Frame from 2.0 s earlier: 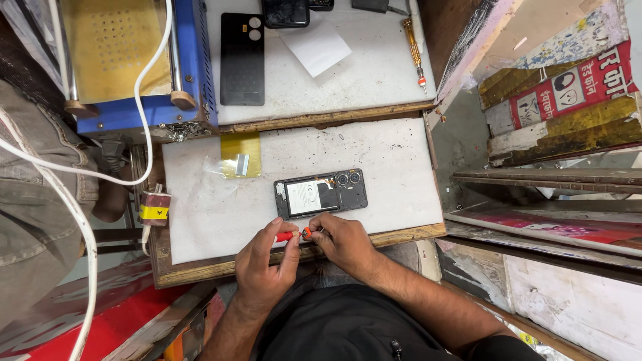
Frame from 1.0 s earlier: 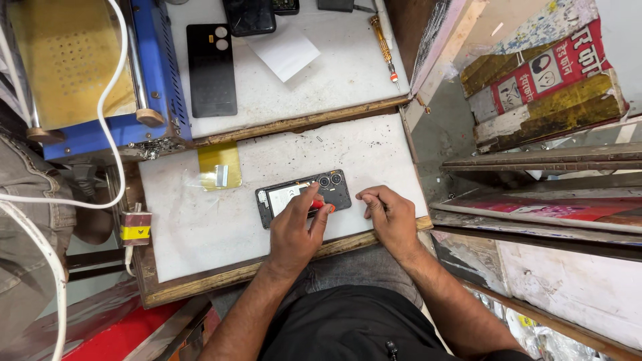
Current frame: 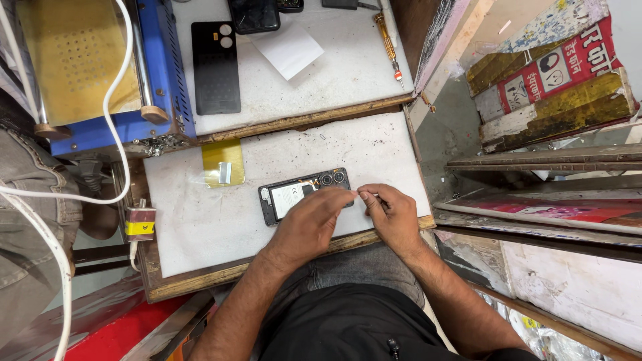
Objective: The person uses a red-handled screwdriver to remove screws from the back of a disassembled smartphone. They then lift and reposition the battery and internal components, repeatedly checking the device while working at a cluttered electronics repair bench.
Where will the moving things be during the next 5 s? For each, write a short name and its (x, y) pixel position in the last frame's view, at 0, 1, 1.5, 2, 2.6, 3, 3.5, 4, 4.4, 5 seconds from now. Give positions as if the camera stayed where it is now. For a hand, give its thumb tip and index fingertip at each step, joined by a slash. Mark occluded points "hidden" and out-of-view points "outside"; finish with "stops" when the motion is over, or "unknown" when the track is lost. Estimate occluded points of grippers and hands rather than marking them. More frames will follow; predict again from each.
red-handled screwdriver: hidden (330, 198) (328, 200) (326, 202) (318, 194) (313, 190) hidden hidden hidden (246, 121)
left hand: (338, 214)/(350, 193) (336, 204)/(335, 175) (339, 219)/(350, 204) (334, 206)/(338, 186) (325, 204)/(327, 188) (323, 194)/(317, 177) (293, 170)/(304, 159) (276, 150)/(284, 136) (267, 139)/(273, 126) (253, 123)/(245, 111)
right hand: (361, 196)/(361, 188) (361, 199)/(359, 191) (355, 200)/(353, 192) (349, 196)/(348, 188) (342, 193)/(341, 185) (335, 187)/(334, 179) (314, 158)/(313, 153) (292, 143)/(291, 136) (284, 137)/(283, 131) (270, 126)/(270, 122)

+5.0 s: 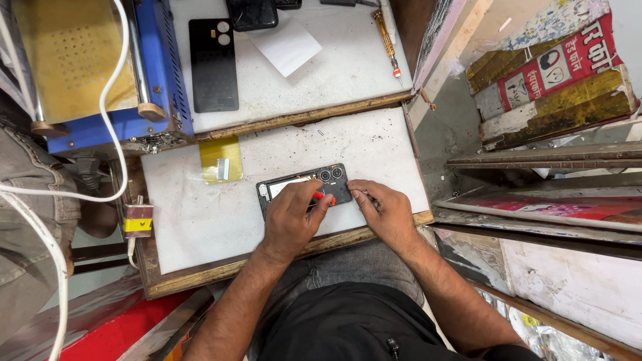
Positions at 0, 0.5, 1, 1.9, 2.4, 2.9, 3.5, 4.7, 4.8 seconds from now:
red-handled screwdriver: (321, 197) hidden hidden (274, 283) (315, 269) (313, 264) (315, 264) (333, 254) (333, 254)
left hand: (332, 198)/(321, 179) (337, 213)/(346, 201) (346, 239)/(370, 231) (285, 286)/(274, 268) (318, 270)/(295, 251) (316, 266)/(296, 254) (323, 263)/(305, 253) (342, 257)/(333, 243) (342, 258)/(332, 244)
right hand: (353, 194)/(351, 184) (355, 198)/(352, 190) (365, 222)/(362, 212) (371, 283)/(367, 275) (339, 257)/(338, 250) (334, 257)/(334, 250) (331, 265)/(332, 246) (381, 230)/(372, 229) (380, 231)/(372, 230)

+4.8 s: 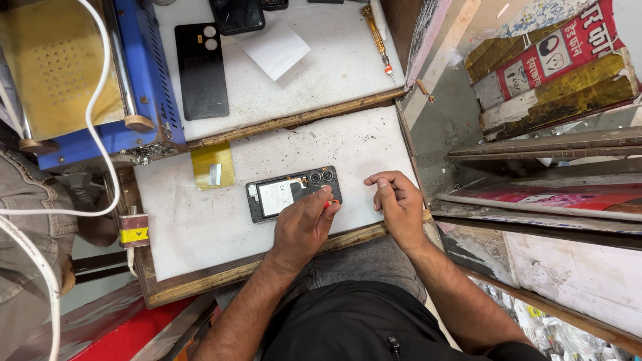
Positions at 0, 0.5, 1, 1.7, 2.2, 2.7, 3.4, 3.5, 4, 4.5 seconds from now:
red-handled screwdriver: (329, 203) (332, 203) hidden hidden hidden hidden hidden hidden (301, 213) (225, 235)
left hand: (339, 209)/(327, 188) (339, 214)/(357, 196) (332, 209)/(348, 185) (323, 199)/(344, 181) (325, 208)/(347, 190) (326, 211)/(346, 195) (337, 215)/(348, 198) (332, 211)/(351, 195) (312, 217)/(302, 203) (232, 238)/(201, 225)
right hand: (382, 181)/(372, 182) (381, 180)/(370, 182) (370, 145)/(371, 137) (358, 140)/(362, 135) (358, 142)/(364, 136) (368, 143)/(375, 138) (367, 149)/(369, 147) (367, 149)/(371, 145) (370, 152)/(371, 143) (368, 157)/(370, 152)

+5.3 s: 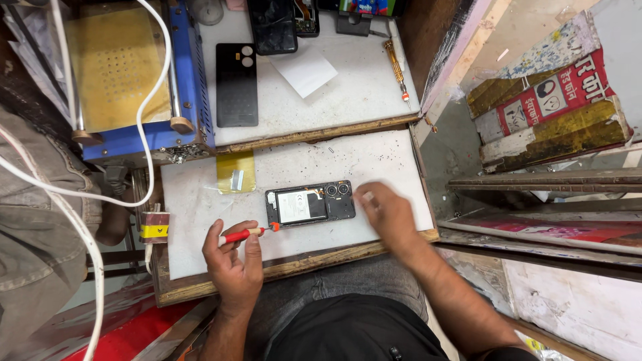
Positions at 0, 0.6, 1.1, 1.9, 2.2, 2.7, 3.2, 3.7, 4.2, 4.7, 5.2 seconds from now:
red-handled screwdriver: (247, 234) (291, 251) (295, 253) (244, 202) (249, 198) (255, 189) (256, 183) (253, 179) (256, 179) (262, 180) (277, 223)
left hand: (253, 238)/(223, 220) (297, 254)/(280, 241) (301, 251)/(282, 242) (253, 200)/(231, 188) (259, 197)/(243, 178) (261, 192)/(261, 165) (266, 185)/(261, 154) (257, 178)/(254, 154) (260, 177)/(259, 155) (266, 179)/(267, 156) (284, 225)/(262, 200)
right hand: (358, 199)/(360, 193) (312, 248)/(313, 240) (310, 252)/(312, 237) (303, 247)/(300, 237) (302, 247)/(299, 235) (325, 223)/(318, 217) (376, 163)/(379, 158) (381, 158)/(388, 164) (354, 204)/(350, 200) (298, 243)/(303, 235) (306, 239)/(310, 232)

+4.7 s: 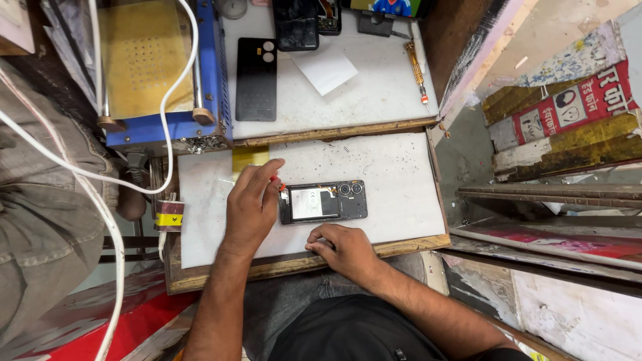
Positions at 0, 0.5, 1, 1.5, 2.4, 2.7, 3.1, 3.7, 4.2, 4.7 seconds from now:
red-handled screwdriver: (275, 180) (288, 226) (295, 236) (298, 238) (309, 219) (303, 214) (297, 218) (305, 217) (290, 215) (304, 217)
left hand: (279, 180)/(281, 157) (295, 228)/(274, 202) (305, 237)/(283, 215) (305, 235)/(289, 218) (320, 243)/(315, 236) (312, 241)/(309, 233) (316, 238)/(313, 227) (318, 240)/(313, 234) (302, 239)/(300, 234) (316, 242)/(313, 235)
right hand: (308, 247)/(313, 239) (316, 244)/(320, 236) (321, 243)/(323, 235) (321, 243)/(322, 237) (324, 243)/(323, 235) (324, 240)/(321, 231) (324, 235)/(322, 226) (324, 240)/(322, 232) stops

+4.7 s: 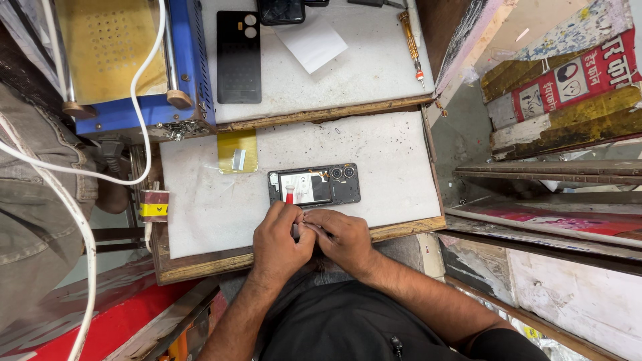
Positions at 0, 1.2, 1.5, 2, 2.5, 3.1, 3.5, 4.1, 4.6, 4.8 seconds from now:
red-handled screwdriver: (290, 202) (267, 225) (281, 222) (282, 221) (283, 224) (243, 209) (246, 208) (244, 210) stops
left hand: (303, 226)/(300, 220) (283, 229)/(242, 207) (297, 223)/(256, 202) (299, 221)/(263, 204) (304, 223)/(267, 212) (260, 204)/(223, 195) (259, 202)/(226, 192) (278, 217)/(274, 199) (252, 209)/(223, 195) (251, 209)/(217, 193)
right hand: (308, 225)/(307, 216) (314, 226)/(313, 220) (315, 228)/(311, 221) (315, 227)/(312, 221) (313, 228)/(311, 214) (312, 228)/(312, 226) (308, 231)/(308, 228) (337, 340)/(307, 328) unknown

